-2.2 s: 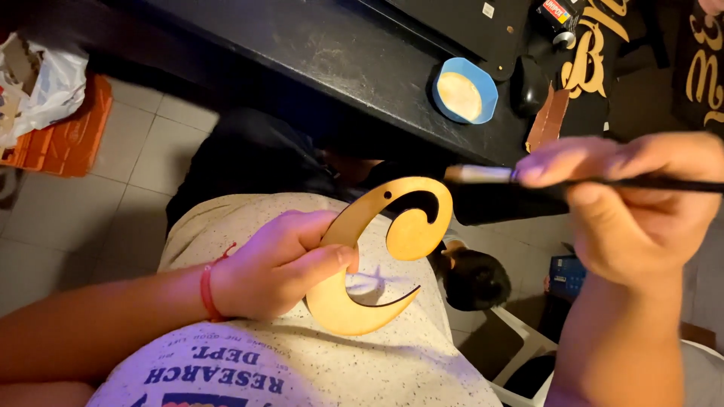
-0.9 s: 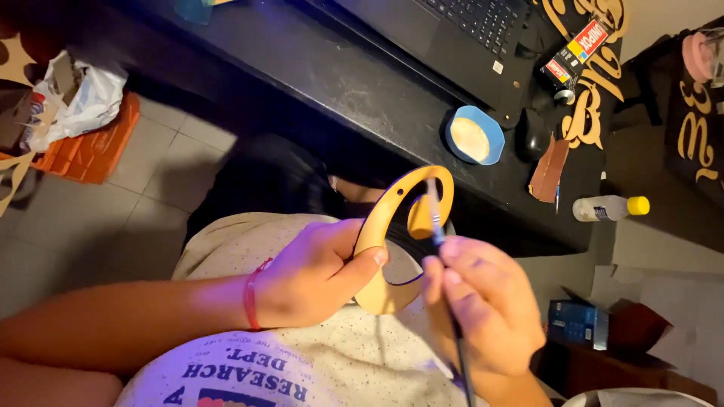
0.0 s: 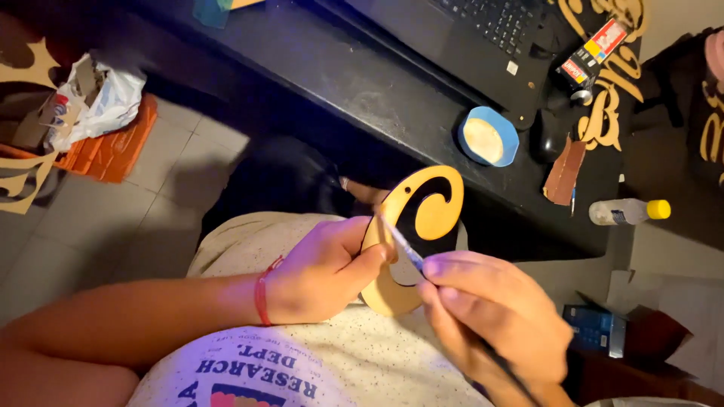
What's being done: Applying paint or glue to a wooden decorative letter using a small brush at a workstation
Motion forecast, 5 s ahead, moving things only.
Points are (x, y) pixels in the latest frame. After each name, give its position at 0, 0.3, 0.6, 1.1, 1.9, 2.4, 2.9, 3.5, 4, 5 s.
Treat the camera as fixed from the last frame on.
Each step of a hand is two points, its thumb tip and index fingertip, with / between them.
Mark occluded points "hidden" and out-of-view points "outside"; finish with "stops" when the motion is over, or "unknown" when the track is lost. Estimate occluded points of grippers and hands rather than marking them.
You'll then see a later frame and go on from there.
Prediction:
wooden letter C: (378, 226) (389, 245) (395, 264) (370, 187) (393, 191) (393, 193) (396, 200) stops
black-handled paintbrush: (458, 311) (589, 276) (620, 166) (555, 143) (528, 241) (478, 246) (468, 275) (473, 285) (507, 266) (536, 255)
left hand: (388, 249)/(379, 264) (396, 274)/(381, 284) (386, 332)/(407, 317) (386, 241)/(390, 239) (397, 229)/(396, 235) (394, 234)/(393, 242) (394, 241)/(389, 251) (390, 240)/(384, 250) (400, 242)/(394, 251) (396, 248)/(386, 257)
right hand: (431, 283)/(442, 290) (580, 276)/(589, 287) (607, 159)/(611, 156) (532, 137)/(530, 136) (531, 232)/(543, 246) (464, 242)/(477, 246) (448, 253)/(458, 248) (448, 253)/(464, 263) (468, 251)/(479, 254) (523, 235)/(530, 245)

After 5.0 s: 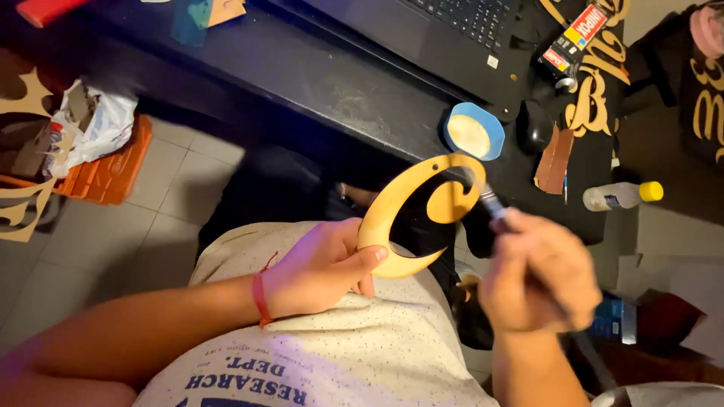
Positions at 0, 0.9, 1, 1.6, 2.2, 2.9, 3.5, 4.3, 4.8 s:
wooden letter C: (385, 208) (387, 211) (386, 211) (385, 213) (387, 199) (415, 159) (414, 147) (434, 150) (437, 178)
black-handled paintbrush: (518, 249) (509, 279) (528, 260) (499, 300) (558, 231) (533, 223) (506, 240) (462, 276) (476, 260)
left hand: (384, 251)/(376, 261) (386, 250)/(383, 260) (385, 251)/(377, 263) (379, 256)/(376, 267) (370, 247)/(378, 249) (376, 220)/(379, 204) (374, 219)/(388, 196) (348, 155)/(361, 186) (347, 163)/(364, 189)
right hand: (504, 231)/(511, 240) (463, 254)/(479, 259) (481, 235)/(499, 243) (479, 284)/(485, 291) (597, 227)/(580, 226) (566, 214)/(550, 210) (536, 228)/(520, 226) (478, 271)/(466, 267) (501, 250)/(484, 244)

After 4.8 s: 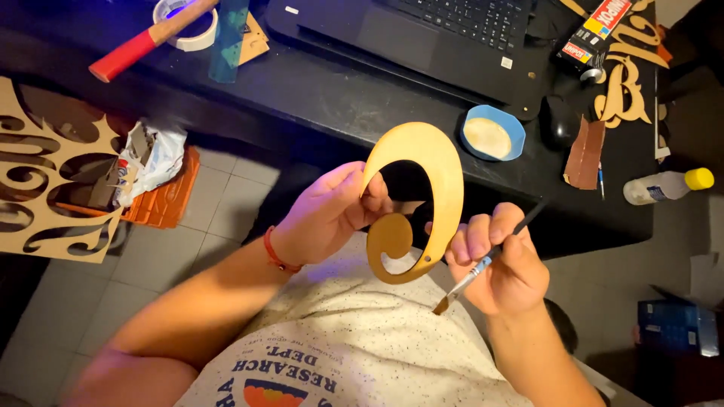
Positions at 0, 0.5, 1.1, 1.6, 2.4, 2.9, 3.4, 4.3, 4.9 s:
wooden letter C: (446, 179) (426, 189) (393, 179) (392, 180) (402, 184) (412, 197) (422, 203) stops
black-handled paintbrush: (491, 257) (475, 242) (512, 218) (550, 124) (560, 133) (532, 179) (533, 197) (524, 246) (528, 213)
left hand: (359, 171)/(377, 194) (344, 187)/(433, 182) (308, 170)/(394, 162) (321, 166)/(391, 167) (335, 171)/(406, 183) (342, 174)/(419, 197) (348, 178)/(424, 205) (352, 174)/(426, 207) (353, 173)/(424, 204)
right hand: (515, 246)/(498, 240) (495, 230)/(481, 228) (539, 203)/(529, 209) (527, 125)/(529, 122) (565, 123)/(570, 131) (495, 175)/(510, 177) (495, 190)/(515, 194) (483, 249)/(491, 245) (485, 215)/(502, 221)

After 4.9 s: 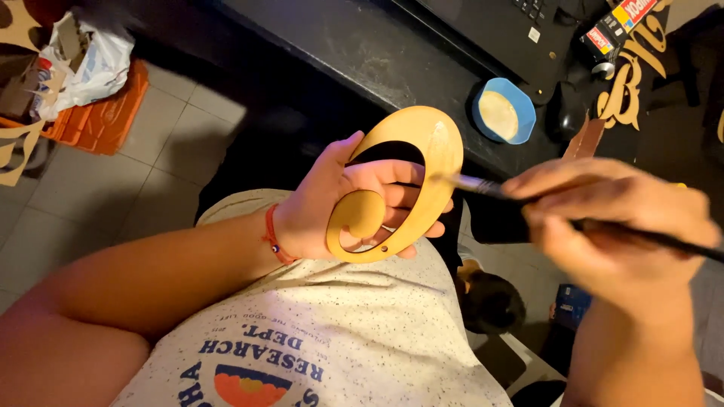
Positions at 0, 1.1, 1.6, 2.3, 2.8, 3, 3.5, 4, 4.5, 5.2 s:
wooden letter C: (439, 179) (435, 161) (433, 161) (425, 150) (421, 147) (427, 150) (436, 180) (444, 195) (451, 204) (456, 214)
black-handled paintbrush: (583, 217) (566, 264) (555, 259) (492, 316) (547, 265) (536, 302) (601, 204) (627, 181) (646, 177) (642, 178)
left hand: (365, 132)/(438, 182) (352, 125)/(433, 165) (351, 123)/(433, 161) (341, 120)/(422, 146) (334, 119)/(417, 143) (338, 119)/(421, 148) (356, 134)/(436, 179) (366, 143)/(437, 196) (375, 152)/(439, 208) (389, 161)/(445, 215)
right hand: (528, 210)/(548, 221) (525, 255)/(543, 254) (502, 245)/(520, 253) (442, 287)/(455, 294) (495, 256)/(522, 256) (476, 267)/(497, 277) (554, 196)/(586, 206) (596, 170)/(631, 180) (620, 185)/(650, 188) (597, 183)/(624, 191)

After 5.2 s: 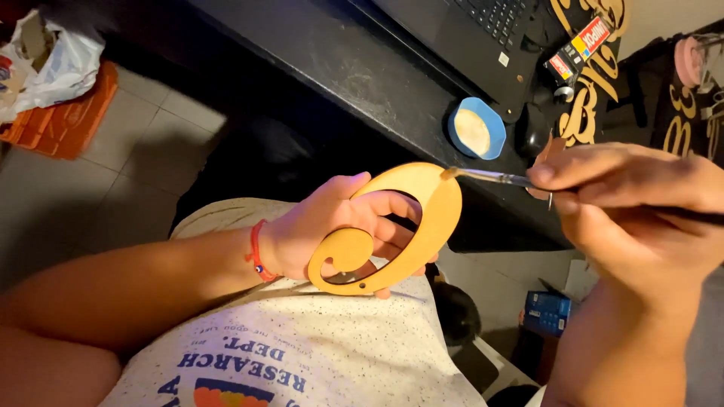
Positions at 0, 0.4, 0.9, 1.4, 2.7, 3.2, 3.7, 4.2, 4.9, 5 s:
wooden letter C: (437, 226) (434, 219) (436, 221) (440, 227) (438, 220) (435, 202) (431, 196) (432, 194) (432, 203) (433, 204)
black-handled paintbrush: (600, 196) (569, 275) (576, 230) (597, 190) (593, 243) (563, 292) (552, 309) (540, 321) (575, 244) (585, 217)
left hand: (374, 175)/(426, 227) (375, 171)/(427, 220) (376, 175)/(425, 224) (380, 179)/(430, 228) (372, 167)/(426, 221) (364, 153)/(420, 209) (358, 147)/(418, 200) (357, 147)/(416, 199) (361, 156)/(418, 206) (361, 159)/(419, 208)
right hand: (562, 200)/(585, 207) (510, 264)/(530, 271) (525, 204)/(554, 231) (555, 195)/(589, 188) (595, 246)/(611, 235) (537, 293)/(554, 288) (518, 300)/(530, 299) (486, 306)/(514, 298) (536, 234)/(567, 244) (576, 219)/(613, 230)

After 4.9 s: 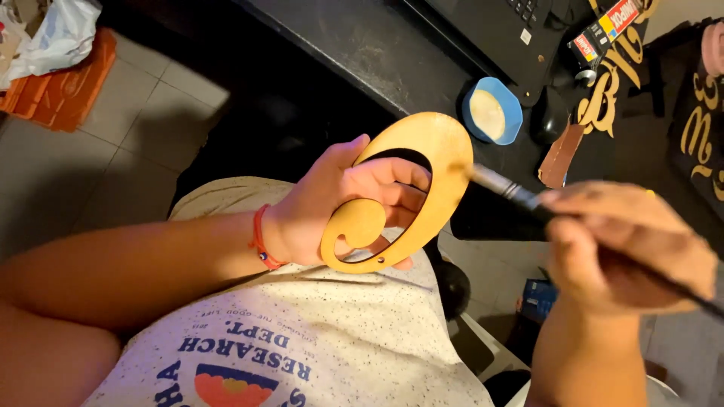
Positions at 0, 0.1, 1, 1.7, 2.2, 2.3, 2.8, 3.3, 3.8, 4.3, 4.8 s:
wooden letter C: (446, 190) (447, 192) (456, 206) (457, 216) (455, 207) (458, 203) stops
black-handled paintbrush: (600, 240) (614, 211) (645, 212) (610, 223) (535, 269) (494, 269) (535, 259) (502, 274) (536, 268) (501, 281) (463, 296)
left hand: (372, 138)/(430, 192) (372, 141)/(431, 195) (385, 151)/(437, 210) (393, 162)/(438, 221) (389, 158)/(436, 206) (394, 158)/(438, 203) (396, 157)/(443, 202) (393, 144)/(445, 199) (398, 154)/(445, 202) (399, 165)/(443, 199) (400, 174)/(443, 196)
right hand: (558, 227)/(590, 239) (604, 213)/(643, 226) (639, 208)/(656, 225) (579, 213)/(607, 211) (510, 260)/(536, 260) (474, 262)/(502, 268) (507, 250)/(529, 245) (476, 252)/(496, 257) (502, 240)/(520, 245) (470, 239)/(485, 246) (439, 274)/(465, 274)

